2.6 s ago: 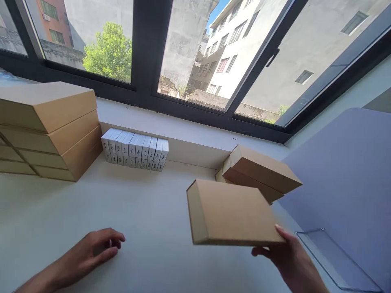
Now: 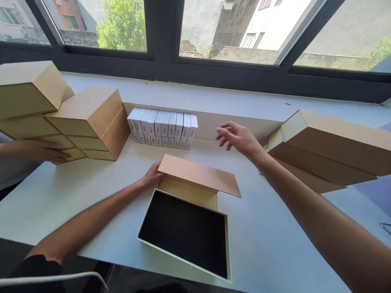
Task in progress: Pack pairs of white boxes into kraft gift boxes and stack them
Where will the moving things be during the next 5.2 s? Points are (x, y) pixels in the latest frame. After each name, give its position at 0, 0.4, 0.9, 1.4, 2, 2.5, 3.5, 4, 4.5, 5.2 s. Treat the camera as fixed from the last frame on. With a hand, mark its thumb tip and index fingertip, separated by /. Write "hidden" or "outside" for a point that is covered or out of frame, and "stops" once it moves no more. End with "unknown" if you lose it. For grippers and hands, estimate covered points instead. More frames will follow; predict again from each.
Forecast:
kraft gift box: (188, 220) (190, 219) (188, 216) (185, 213) (186, 220) (187, 219) (186, 208) (186, 213) (188, 216) (185, 212)
small white box: (194, 125) (196, 124) (245, 164) (182, 234) (155, 225) (155, 225) (155, 225) hidden hidden hidden
small white box: (189, 143) (189, 143) (189, 143) (189, 143) (189, 143) (191, 139) (165, 210) (156, 224) (160, 227) (160, 227)
small white box: (186, 125) (186, 125) (186, 125) (186, 125) (186, 125) (186, 125) (186, 125) (186, 125) (185, 121) (228, 142)
right hand: (216, 130)/(219, 130) (192, 126)/(195, 117) (275, 158)/(273, 145) (199, 239)/(190, 227) (197, 181)/(191, 191) (191, 143)/(192, 131) (190, 249)/(175, 231) (164, 224)/(160, 209) (178, 118)/(188, 112) (236, 132)/(237, 126)

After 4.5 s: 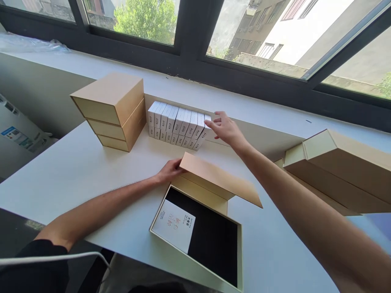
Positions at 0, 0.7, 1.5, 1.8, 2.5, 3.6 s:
kraft gift box: (199, 221) (197, 217) (195, 213) (198, 215) (202, 223) (197, 219)
small white box: (208, 124) (261, 154) (203, 247) (208, 249) (214, 252) (214, 252)
right hand: (204, 120)/(213, 115) (279, 146)/(278, 140) (207, 240)/(194, 229) (205, 246)/(195, 239) (203, 147)/(204, 137) unknown

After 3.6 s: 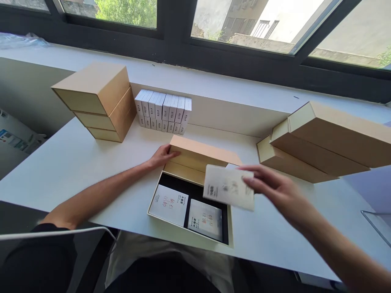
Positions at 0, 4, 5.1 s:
kraft gift box: (191, 195) (72, 128) (72, 128)
kraft gift box: (339, 134) (383, 147) outside
left hand: (181, 153)/(178, 151) (146, 196)/(148, 189) (151, 199)/(152, 190)

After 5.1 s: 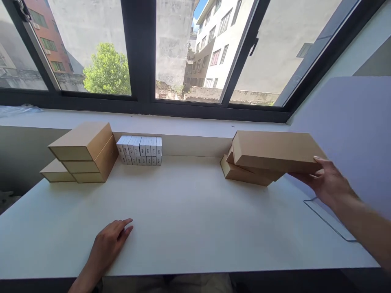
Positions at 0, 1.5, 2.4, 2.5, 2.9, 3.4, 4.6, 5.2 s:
kraft gift box: (278, 151) (163, 224) (167, 222) (165, 223) (161, 237) (168, 212) (169, 228) (167, 206)
left hand: (131, 228)/(133, 220) (132, 222)/(126, 233) (120, 235)/(127, 235) (116, 233)/(126, 232) (127, 240)/(117, 246) (125, 230)/(124, 230) (120, 209)/(129, 198) (149, 167)/(151, 166)
right hand: (303, 160)/(301, 161) (190, 214)/(201, 225) (201, 207)/(197, 221) (199, 213)/(199, 224) (188, 226)/(197, 238) (205, 213)/(194, 214) (198, 197)/(187, 208) (191, 150)/(195, 166)

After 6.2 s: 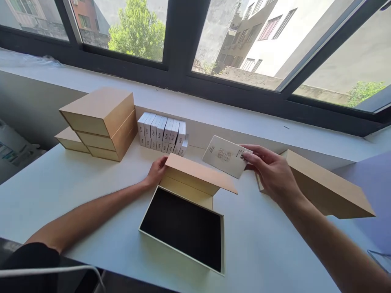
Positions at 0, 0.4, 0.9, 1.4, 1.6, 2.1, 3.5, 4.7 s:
kraft gift box: (185, 216) (182, 208) (182, 215) (182, 214) (182, 215) (180, 208) (182, 213) (183, 208)
small white box: (227, 156) (174, 227) (156, 226) (156, 226) (156, 226) (156, 226) (156, 226) hidden
small white box: (184, 147) (184, 147) (184, 147) (188, 146) (193, 147) (201, 214) (196, 245) (196, 245)
small white box: (181, 133) (181, 133) (181, 133) (181, 133) (181, 133) (181, 133) (181, 133) (161, 234)
left hand: (174, 161)/(174, 160) (165, 156)/(165, 157) (165, 156)/(167, 157) (163, 157)/(167, 159) (163, 158)/(167, 159) stops
right hand: (238, 152)/(233, 150) (184, 212)/(183, 217) (196, 145)/(193, 158) (185, 145)/(189, 139) (193, 146)/(196, 140) (206, 204)/(202, 198) (183, 137)/(187, 129) (174, 220)/(166, 206)

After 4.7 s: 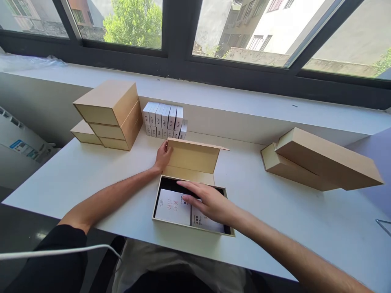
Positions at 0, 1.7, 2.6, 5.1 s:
kraft gift box: (192, 189) (184, 188) hidden (97, 136)
small white box: (183, 130) (209, 215) (226, 227) hidden
right hand: (185, 194)/(177, 185) (206, 213)/(198, 207) (253, 220)/(244, 223) outside/(382, 189)

